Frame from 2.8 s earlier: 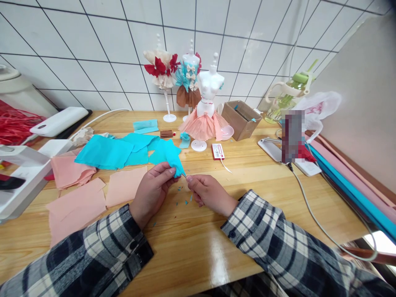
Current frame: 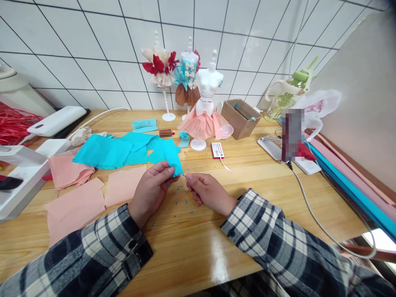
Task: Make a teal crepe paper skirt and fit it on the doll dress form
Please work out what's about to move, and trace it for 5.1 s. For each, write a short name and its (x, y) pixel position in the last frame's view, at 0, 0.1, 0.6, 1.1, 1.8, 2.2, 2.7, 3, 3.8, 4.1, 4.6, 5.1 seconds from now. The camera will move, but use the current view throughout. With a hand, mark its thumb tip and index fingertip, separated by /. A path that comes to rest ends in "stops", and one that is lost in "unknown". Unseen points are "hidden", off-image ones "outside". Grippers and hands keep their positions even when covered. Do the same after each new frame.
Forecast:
teal crepe paper piece: (173, 158) (173, 158) (173, 158) (172, 157) (172, 158) (172, 158) (172, 158) (170, 156) (173, 158) (173, 158) (171, 157) (181, 172)
black thread snips: (185, 176) (185, 176) (184, 176) (188, 173) (188, 173) (188, 173) (188, 173) (187, 175) (185, 177) (185, 177) (204, 163) (219, 165)
left hand: (176, 169)/(172, 166) (176, 170)/(172, 167) (176, 170)/(172, 167) (177, 170)/(174, 170) (178, 170)/(176, 170) (178, 170)/(177, 169) (178, 170)/(175, 170) (174, 168)/(170, 166) (174, 170)/(171, 166) (175, 170)/(171, 166) (175, 168)/(172, 167) (186, 185)/(181, 186)
right hand: (186, 174)/(191, 190) (186, 174)/(191, 190) (184, 176)/(194, 191) (188, 171)/(191, 188) (188, 171)/(193, 187) (188, 171)/(192, 187) (187, 172)/(193, 187) (188, 173)/(193, 189) (184, 175)/(192, 191) (183, 176)/(194, 191) (197, 167)/(201, 169) (178, 187)/(188, 178)

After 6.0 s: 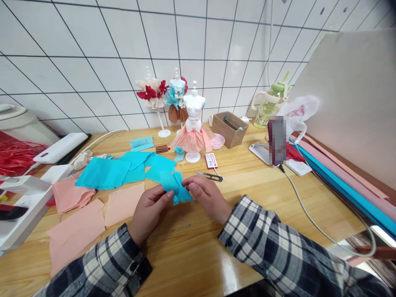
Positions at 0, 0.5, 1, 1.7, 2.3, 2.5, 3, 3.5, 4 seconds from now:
teal crepe paper piece: (176, 187) (177, 175) (183, 180) (204, 187) (237, 201) (236, 198) (227, 246) (207, 244) (185, 215)
left hand: (175, 193)/(180, 192) (162, 185)/(163, 184) (159, 185)/(162, 183) (186, 242)/(201, 219) (195, 246)/(210, 214) (180, 204)/(188, 186) (187, 218)/(195, 190) (146, 190)/(156, 179) (188, 223)/(194, 203)
right hand: (188, 185)/(183, 189) (199, 173)/(200, 176) (200, 179)/(194, 174) (224, 161)/(219, 152) (249, 184)/(243, 179) (243, 184)/(236, 178) (243, 230)/(222, 223) (199, 215)/(190, 203) (201, 177)/(199, 173)

